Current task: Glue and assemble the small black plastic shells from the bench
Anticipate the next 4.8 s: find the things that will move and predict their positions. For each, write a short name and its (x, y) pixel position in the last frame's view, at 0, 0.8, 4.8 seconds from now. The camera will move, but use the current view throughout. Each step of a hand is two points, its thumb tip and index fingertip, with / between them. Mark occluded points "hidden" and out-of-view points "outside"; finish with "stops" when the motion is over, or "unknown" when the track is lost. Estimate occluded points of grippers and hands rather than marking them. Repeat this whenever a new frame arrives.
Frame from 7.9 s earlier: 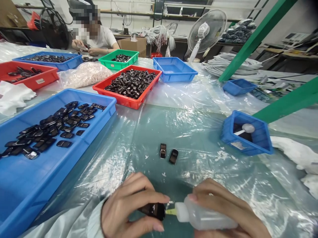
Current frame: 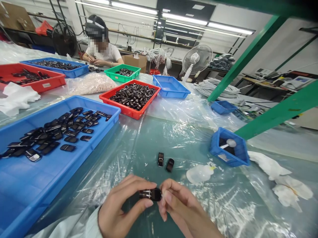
small black plastic shell: (160, 159) (160, 159) (157, 190)
left hand: (150, 196)/(157, 188) (97, 157)/(94, 136) (154, 192)/(166, 184)
right hand: (165, 187)/(162, 198) (232, 180)/(245, 170) unknown

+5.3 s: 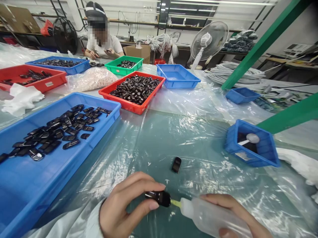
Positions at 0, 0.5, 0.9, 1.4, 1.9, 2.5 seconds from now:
small black plastic shell: (158, 197) (158, 198) (149, 179) (148, 177) (152, 187) (159, 214)
left hand: (154, 198)/(165, 188) (152, 198)/(165, 189) (146, 181)/(155, 173) (149, 182)/(151, 171) (152, 189)/(157, 182) (159, 214)/(166, 204)

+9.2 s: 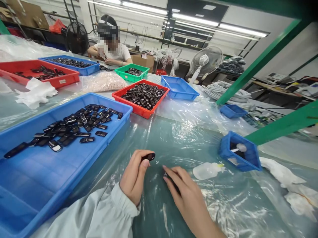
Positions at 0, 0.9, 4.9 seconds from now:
small black plastic shell: (148, 157) (166, 180) hidden
left hand: (147, 158)/(154, 155) (161, 181)/(171, 172) unknown
right hand: (170, 179)/(163, 171) (177, 181)/(177, 184) unknown

